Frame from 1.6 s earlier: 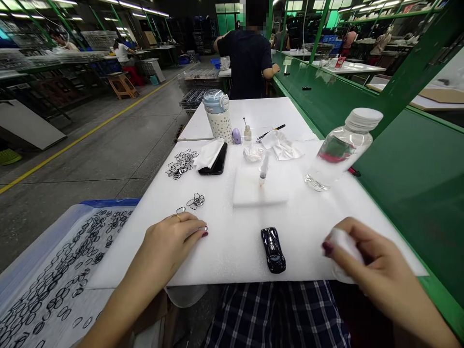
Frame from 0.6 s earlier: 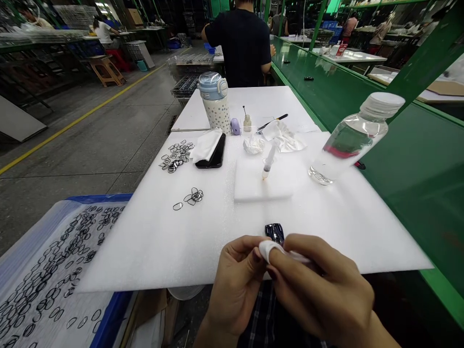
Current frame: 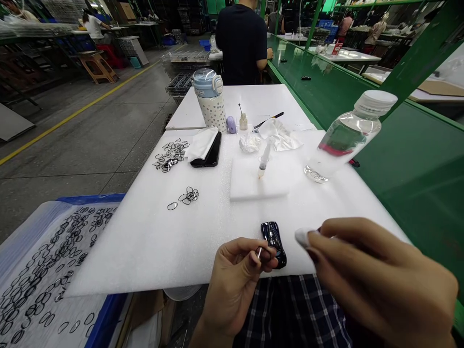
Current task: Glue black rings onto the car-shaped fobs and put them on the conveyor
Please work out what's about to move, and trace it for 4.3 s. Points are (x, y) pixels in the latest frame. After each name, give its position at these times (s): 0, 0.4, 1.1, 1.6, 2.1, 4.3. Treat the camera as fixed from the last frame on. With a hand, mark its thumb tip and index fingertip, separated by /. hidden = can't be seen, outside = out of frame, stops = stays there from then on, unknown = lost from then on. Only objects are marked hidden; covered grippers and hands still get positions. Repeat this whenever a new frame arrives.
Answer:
black car-shaped fob: (273, 244) (273, 244) (276, 243) (276, 243) (275, 247) outside
white wiping cloth: (304, 239) (294, 242) (300, 249) (303, 243) (290, 238) (323, 229)
small black oval ring: (260, 253) (274, 251) hidden hidden hidden hidden
left hand: (265, 255)/(265, 249) (273, 256)/(277, 249) (271, 250)/(275, 231) (278, 263)/(289, 228) (280, 259)/(281, 232) (264, 244)/(267, 228)
right hand: (316, 255)/(303, 250) (304, 248)/(293, 244) (289, 247)/(285, 247) (304, 248)/(297, 242) (298, 241)/(291, 232) unknown

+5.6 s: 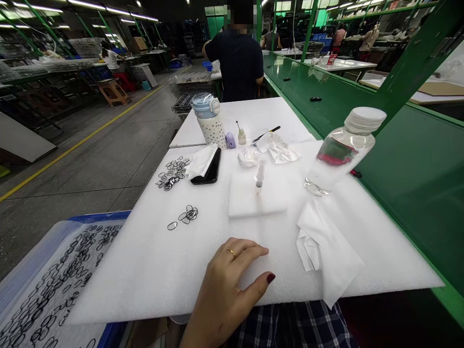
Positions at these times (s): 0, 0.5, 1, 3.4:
left hand: (267, 272)/(270, 254) (268, 273)/(271, 255) (276, 274)/(272, 254) (178, 218)/(180, 233)

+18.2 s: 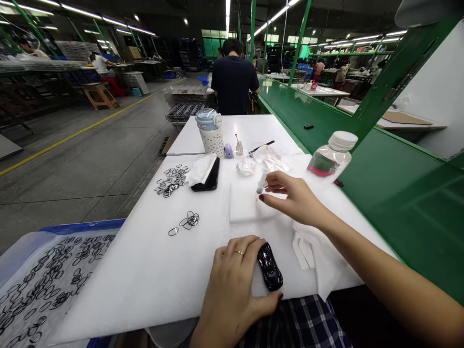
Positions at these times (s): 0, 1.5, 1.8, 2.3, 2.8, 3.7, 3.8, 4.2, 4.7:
white wiping cloth: (318, 253) (318, 253) (318, 253) (318, 253) (318, 253) (322, 248) (321, 250) (347, 250) (383, 186)
glue syringe: (262, 185) (323, 244) (322, 246) (322, 248) (262, 177) (262, 184) stops
left hand: (270, 290)/(266, 243) (277, 273)/(276, 255) (277, 272)/(275, 254) (278, 272)/(275, 251) (272, 289)/(273, 252) (275, 301)/(274, 252) (275, 304)/(272, 250) (172, 231)/(177, 228) (171, 231)/(175, 232)
right hand: (262, 199)/(263, 190) (377, 222)/(325, 264) (375, 227)/(324, 266) (373, 226)/(325, 269) (274, 155)/(264, 179) (326, 209)/(331, 220) (326, 211)/(334, 226) (370, 220)/(367, 219) (390, 144)/(381, 151)

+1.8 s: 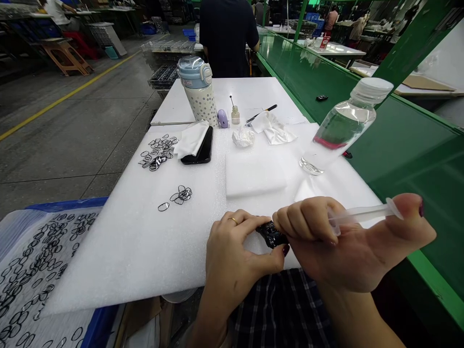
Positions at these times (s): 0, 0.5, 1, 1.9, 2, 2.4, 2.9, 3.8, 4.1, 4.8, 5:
black car-shaped fob: (272, 234) (273, 234) (270, 244) (266, 240) stops
white wiping cloth: (307, 190) (307, 190) (307, 190) (324, 221) (323, 223) (349, 223) (428, 144) (333, 161) (333, 162) (334, 109) (335, 78)
small black oval ring: (163, 206) (163, 206) (163, 206) (163, 206) (163, 206) (156, 209) (162, 206) (137, 204) (135, 205) (247, 227) (244, 231)
glue syringe: (334, 219) (334, 222) (260, 143) (260, 152) stops
clear bottle with white cap: (341, 129) (341, 129) (341, 129) (341, 129) (341, 129) (341, 129) (341, 129) (361, 123) (358, 124) (318, 130) (303, 132)
left hand: (275, 246)/(274, 228) (276, 245)/(274, 225) (269, 261)/(271, 226) (272, 271)/(273, 226) (273, 275)/(270, 224) (158, 207)/(166, 204) (158, 207)/(164, 208) (132, 211)/(133, 206) (136, 215)/(123, 201) (243, 223)/(250, 222) (242, 224)/(251, 225)
right hand: (428, 194)/(335, 242) (431, 192)/(337, 246) (277, 109)/(263, 145) (331, 181)/(334, 193) (331, 183)/(337, 198) (378, 192)/(374, 191) (442, 86)/(421, 101) (349, 134)/(343, 130) (354, 131)/(337, 130) unknown

